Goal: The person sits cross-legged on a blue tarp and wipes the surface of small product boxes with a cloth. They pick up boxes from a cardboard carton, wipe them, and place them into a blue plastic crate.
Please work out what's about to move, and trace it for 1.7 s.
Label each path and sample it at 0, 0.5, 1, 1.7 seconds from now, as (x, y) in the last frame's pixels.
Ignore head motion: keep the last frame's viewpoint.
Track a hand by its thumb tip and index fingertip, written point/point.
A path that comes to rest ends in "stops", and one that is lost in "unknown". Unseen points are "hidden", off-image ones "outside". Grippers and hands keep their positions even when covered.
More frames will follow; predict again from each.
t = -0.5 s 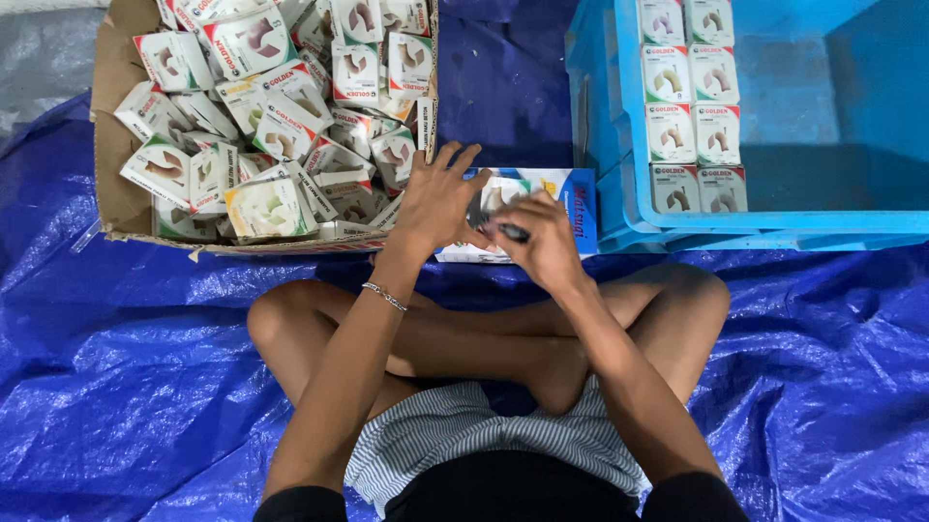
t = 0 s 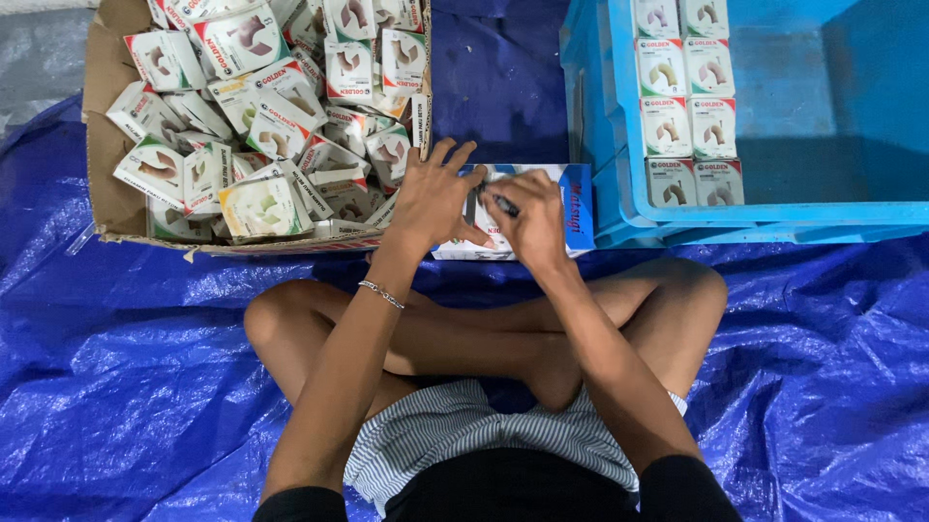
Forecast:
small dark wiping cloth: (502, 204) (531, 193) (534, 221) (531, 213)
right hand: (481, 195)/(483, 193) (509, 187)/(512, 183) (508, 221)/(513, 214) (509, 218)/(513, 207)

